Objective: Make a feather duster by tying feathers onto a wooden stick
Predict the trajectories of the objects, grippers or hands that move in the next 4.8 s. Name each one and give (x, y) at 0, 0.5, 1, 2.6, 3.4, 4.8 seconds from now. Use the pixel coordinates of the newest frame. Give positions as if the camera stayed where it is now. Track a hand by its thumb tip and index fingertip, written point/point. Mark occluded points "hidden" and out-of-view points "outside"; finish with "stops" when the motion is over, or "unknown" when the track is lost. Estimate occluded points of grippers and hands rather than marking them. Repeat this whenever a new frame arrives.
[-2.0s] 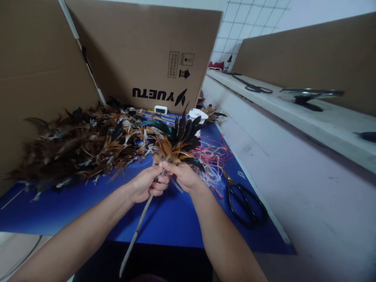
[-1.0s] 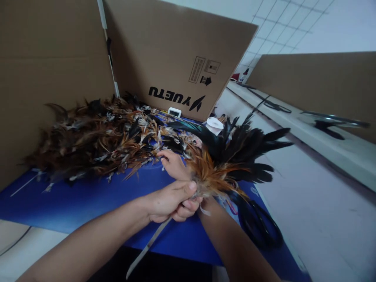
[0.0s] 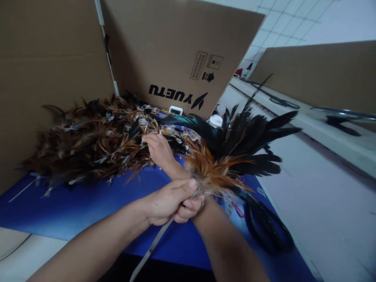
feather duster on wooden stick: (204, 183) (202, 179) (202, 182) (182, 158) (187, 163) (195, 170)
white binding strip: hidden hidden (208, 210) (197, 183) (198, 188) (202, 197)
left hand: (201, 180)/(191, 203) (198, 178)/(189, 200) (198, 181)/(193, 200) (180, 156)/(183, 173) (187, 164)/(189, 176) (192, 171)/(194, 185)
right hand: (149, 144)/(141, 143) (125, 150)/(119, 150) (152, 143)/(140, 140) (186, 152)/(184, 151) (210, 168)/(214, 163) (208, 172)/(210, 164)

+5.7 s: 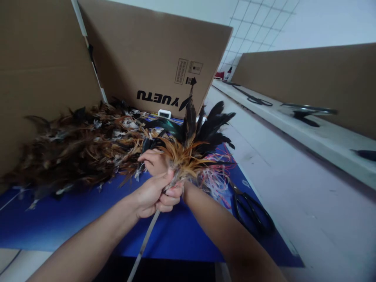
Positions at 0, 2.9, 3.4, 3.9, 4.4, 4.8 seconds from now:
feather duster on wooden stick: (178, 170) (191, 185) (193, 189) (183, 175) (169, 158) (165, 158)
white binding strip: hidden (200, 210) (201, 213) (196, 206) (185, 182) hidden
left hand: (177, 168)/(178, 186) (188, 182)/(187, 198) (191, 187)/(184, 204) (182, 178)/(178, 192) (166, 161)/(171, 172) (165, 160)/(169, 171)

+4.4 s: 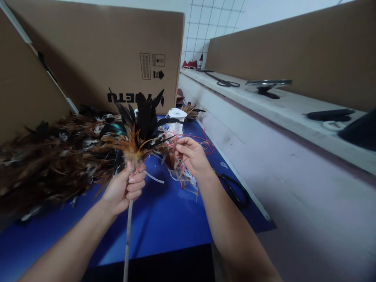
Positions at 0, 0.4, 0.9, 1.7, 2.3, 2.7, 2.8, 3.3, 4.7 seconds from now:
curled white plastic string: hidden hidden (181, 178) (188, 150) (147, 172) (140, 174) (138, 173) (143, 159) (193, 209)
right hand: (176, 146)/(180, 144) (182, 151)/(183, 149) (186, 181)/(182, 181) (198, 141)/(201, 140) (158, 167)/(161, 168) (143, 172)/(147, 173) (141, 171)/(146, 172) (144, 156)/(150, 158) (185, 186)/(182, 184)

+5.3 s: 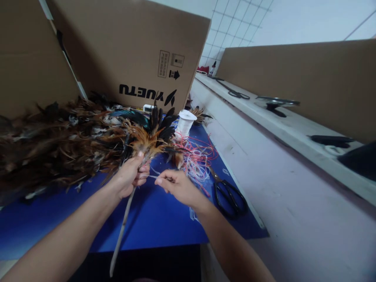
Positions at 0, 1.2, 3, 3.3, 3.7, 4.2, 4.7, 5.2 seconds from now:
feather duster on wooden stick: (145, 152) (150, 157) (162, 169) (162, 166) (159, 163) (159, 164) (156, 162) (155, 161)
white binding strip: (153, 177) (149, 161) (145, 186) (148, 181) (163, 184) (162, 176) (162, 174) (151, 179)
left hand: (146, 153)/(146, 166) (155, 159)/(150, 172) (161, 169)/(156, 184) (160, 165)/(156, 180) (157, 163)/(156, 177) (157, 163)/(155, 177) (156, 160)/(151, 174) (156, 160)/(151, 173)
right hand: (157, 181)/(158, 187) (150, 151)/(152, 155) (163, 175)/(167, 183) unknown

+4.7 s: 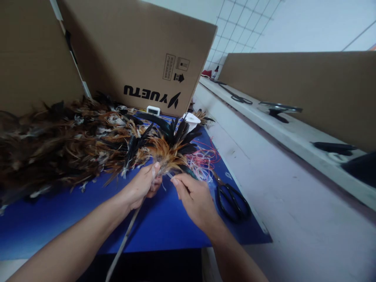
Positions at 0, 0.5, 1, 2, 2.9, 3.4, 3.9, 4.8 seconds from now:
white binding strip: (169, 175) (158, 180) (158, 177) (165, 176) (166, 170) (164, 175) (162, 179) (143, 164)
right hand: (177, 179)/(175, 192) (163, 189)/(160, 183) (159, 182)/(160, 184) (169, 184)/(166, 179) (175, 173)/(172, 178) (173, 184)/(167, 186) (170, 190)/(166, 183) (162, 167)/(151, 168)

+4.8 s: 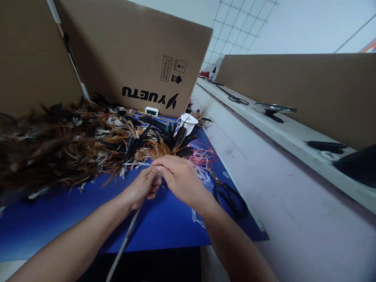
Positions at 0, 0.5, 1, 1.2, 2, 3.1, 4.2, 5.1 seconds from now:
feather duster on wooden stick: (161, 159) (160, 162) (159, 166) stops
white binding strip: (141, 164) (141, 164) (137, 166) (136, 166) (150, 160) stops
right hand: (160, 166)/(150, 168) (159, 154)/(152, 156) (147, 160)/(143, 164) (139, 157)/(140, 159) (154, 164)/(145, 158) (165, 164)/(159, 165) (159, 160)/(151, 160) (158, 163)/(156, 166)

